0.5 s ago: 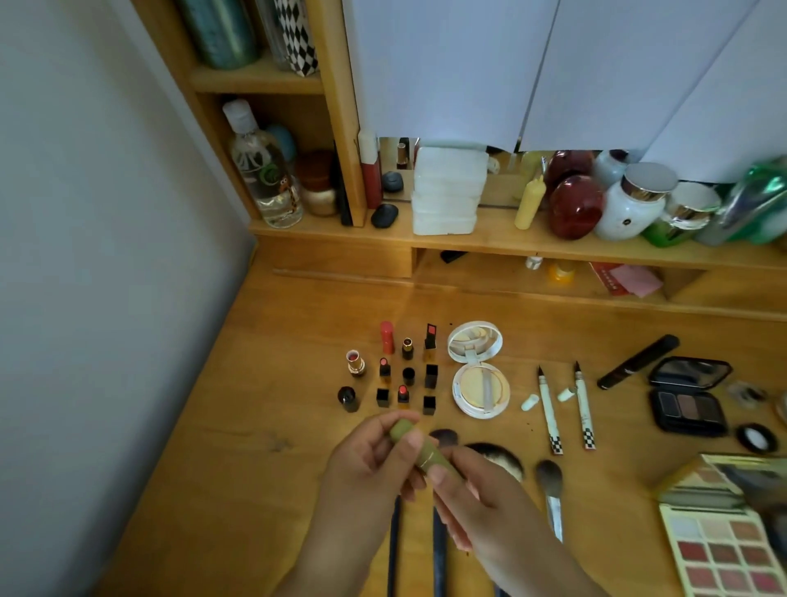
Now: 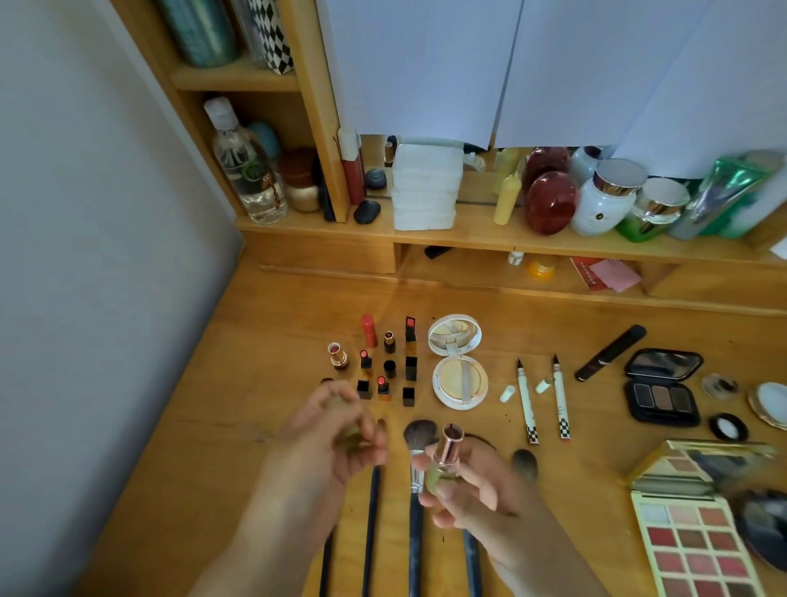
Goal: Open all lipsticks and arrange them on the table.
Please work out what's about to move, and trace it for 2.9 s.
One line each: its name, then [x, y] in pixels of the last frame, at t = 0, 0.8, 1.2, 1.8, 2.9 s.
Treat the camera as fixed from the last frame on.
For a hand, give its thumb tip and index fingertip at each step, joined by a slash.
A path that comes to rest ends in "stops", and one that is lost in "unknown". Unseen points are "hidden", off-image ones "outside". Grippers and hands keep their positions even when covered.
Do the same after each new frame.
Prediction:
olive and rose-gold lipstick tube: [445, 458] [269, 349] [303, 345] stops
olive lipstick cap: [350, 436] [244, 373] [283, 362] [283, 414] [282, 388]
left hand: [368, 414]/[373, 407] [284, 354]/[283, 333] [312, 353]/[313, 340] [269, 391]/[290, 395] [296, 398]/[280, 358]
right hand: [433, 490]/[419, 461] [376, 459]/[368, 431] [370, 462]/[362, 442] [332, 446]/[329, 424] [333, 447]/[327, 436]

